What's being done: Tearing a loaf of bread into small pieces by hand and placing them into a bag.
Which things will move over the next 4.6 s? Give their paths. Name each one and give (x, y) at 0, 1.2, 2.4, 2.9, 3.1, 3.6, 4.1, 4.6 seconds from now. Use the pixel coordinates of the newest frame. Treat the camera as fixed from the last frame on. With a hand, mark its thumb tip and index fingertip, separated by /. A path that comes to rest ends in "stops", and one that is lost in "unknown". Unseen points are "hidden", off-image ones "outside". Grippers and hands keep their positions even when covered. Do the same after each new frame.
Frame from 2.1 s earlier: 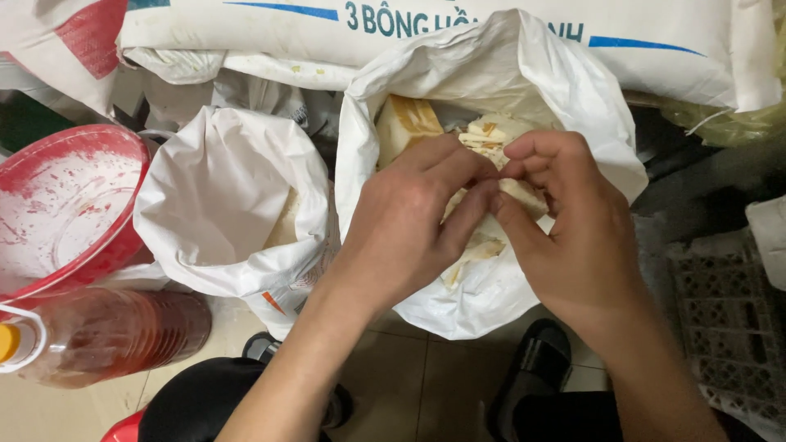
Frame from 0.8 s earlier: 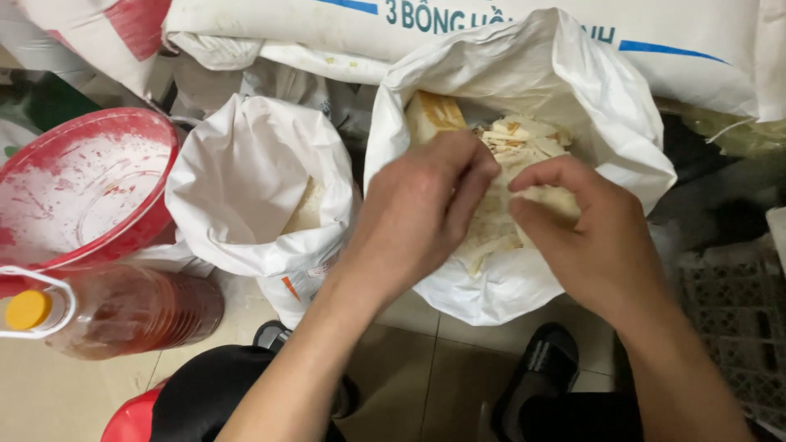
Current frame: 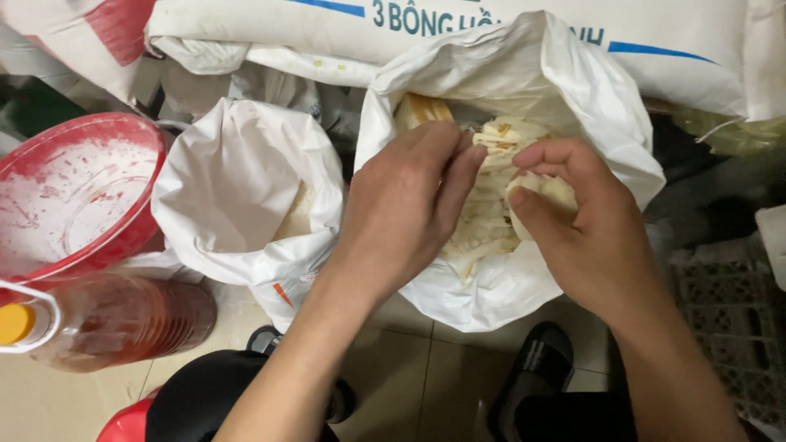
white bread chunk: (545, 199) (519, 202) (526, 205) (528, 198) stops
left hand: (480, 152)/(451, 179) (476, 162)/(456, 192) (477, 170)/(471, 187) (490, 186)/(481, 196) (471, 155)/(464, 175) (493, 185)/(483, 197) (471, 155)/(447, 187) (486, 182)/(479, 194)
right hand: (516, 192)/(518, 166) (498, 202)/(498, 157) (504, 204)/(503, 160) (501, 200)/(508, 158) (507, 201)/(508, 162) (507, 200)/(508, 158) (507, 194)/(513, 155) (514, 192)/(510, 156)

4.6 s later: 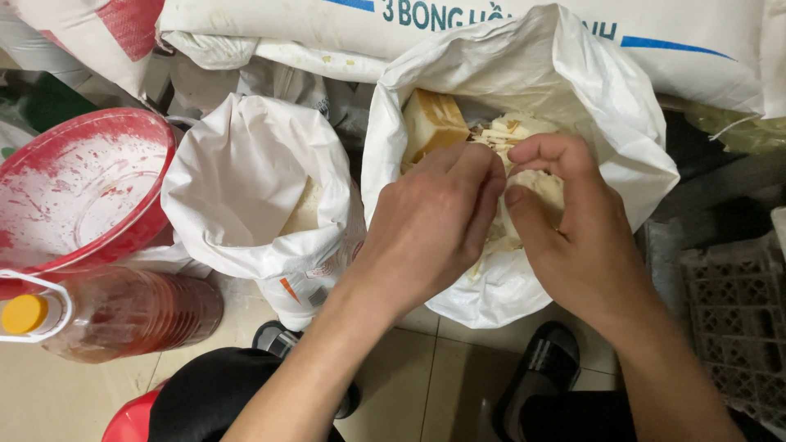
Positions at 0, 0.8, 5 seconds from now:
white bread chunk: (537, 195) (519, 182) (461, 150)
left hand: (493, 182)/(486, 193) (529, 199)/(506, 180) (450, 164)/(423, 163)
right hand: (521, 192)/(518, 155) (552, 168)/(545, 138) unknown

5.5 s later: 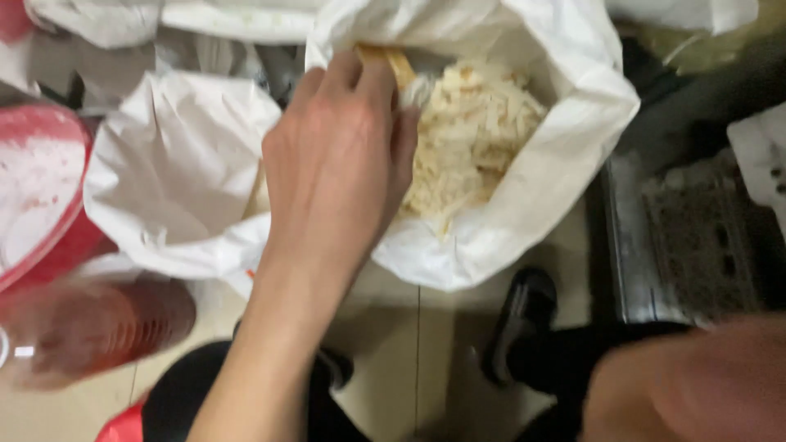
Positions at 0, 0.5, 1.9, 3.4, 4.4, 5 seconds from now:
white bread chunk: (416, 93) (406, 105) (462, 136) (478, 142) (470, 146) (472, 146)
left hand: (406, 115)/(372, 116) (397, 118)/(377, 118) (433, 137)/(437, 122) (416, 114)/(423, 105) (443, 131)/(443, 133) (444, 127)/(442, 135)

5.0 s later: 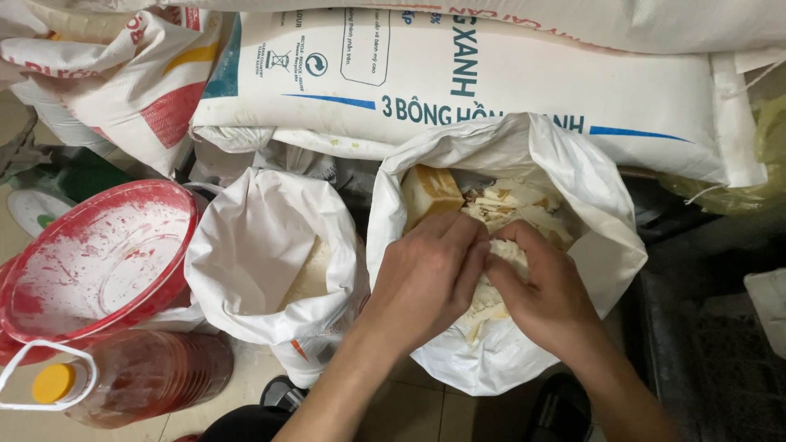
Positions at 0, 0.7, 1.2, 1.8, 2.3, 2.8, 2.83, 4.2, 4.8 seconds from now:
left hand: (484, 242)/(482, 247) (490, 247)/(486, 253) (479, 247)/(475, 257) (487, 247)/(485, 242) (477, 238)/(476, 245) (487, 246)/(485, 240) (484, 245)/(481, 245) (486, 244)/(488, 233) (468, 229)/(461, 238)
right hand: (490, 257)/(485, 247) (487, 262)/(483, 234) (489, 255)/(486, 245) (491, 255)/(491, 230) (484, 250)/(485, 243) (492, 255)/(490, 224) (488, 257)/(488, 226) (495, 252)/(501, 220) (499, 245)/(492, 238)

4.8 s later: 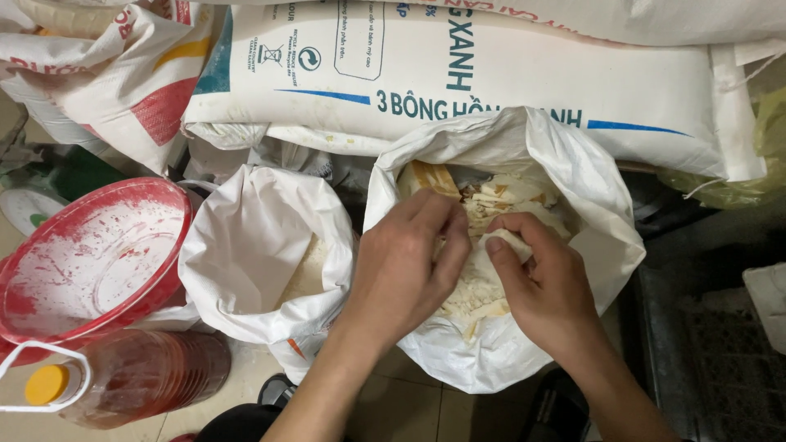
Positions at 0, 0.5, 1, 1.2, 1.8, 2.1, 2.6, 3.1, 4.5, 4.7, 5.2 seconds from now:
left hand: (463, 227)/(456, 236) (480, 242)/(466, 248) (485, 238)/(479, 230) (483, 239)/(469, 243) (481, 238)/(474, 235) (479, 235)/(465, 245) (480, 239)/(478, 238) (478, 246)/(464, 251) (476, 236)/(471, 245) (466, 221)/(453, 233) (477, 232)/(468, 245)
right hand: (495, 242)/(487, 235) (493, 242)/(487, 236) (499, 241)/(495, 220) (490, 247)/(486, 235) (493, 243)/(489, 221) (493, 246)/(488, 237) (492, 245)/(488, 234) (494, 247)/(490, 242) (489, 252)/(489, 244) (489, 251)/(490, 241) (486, 250)/(488, 230)

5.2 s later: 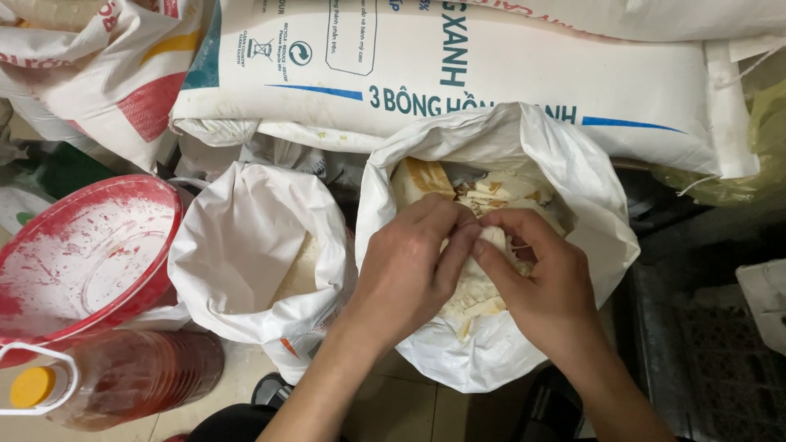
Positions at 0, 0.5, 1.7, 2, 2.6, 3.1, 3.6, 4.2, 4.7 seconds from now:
white bread chunk: (491, 241) (496, 242) (503, 244) (498, 250) (498, 249) (501, 245) (510, 243) stops
left hand: (472, 229)/(463, 242) (477, 237)/(478, 219) (467, 229)/(452, 236) (474, 241)/(473, 241) (479, 240)/(477, 232) (469, 233)/(468, 223) (458, 215)/(446, 227) (472, 233)/(465, 240) (472, 233)/(458, 244)
right hand: (481, 247)/(483, 226) (481, 247)/(485, 216) (483, 247)/(483, 219) (481, 254)/(481, 234) (482, 255)/(479, 222) (478, 247)/(479, 229) (489, 241)/(488, 226) (495, 240)/(492, 227) (497, 241)/(498, 222)

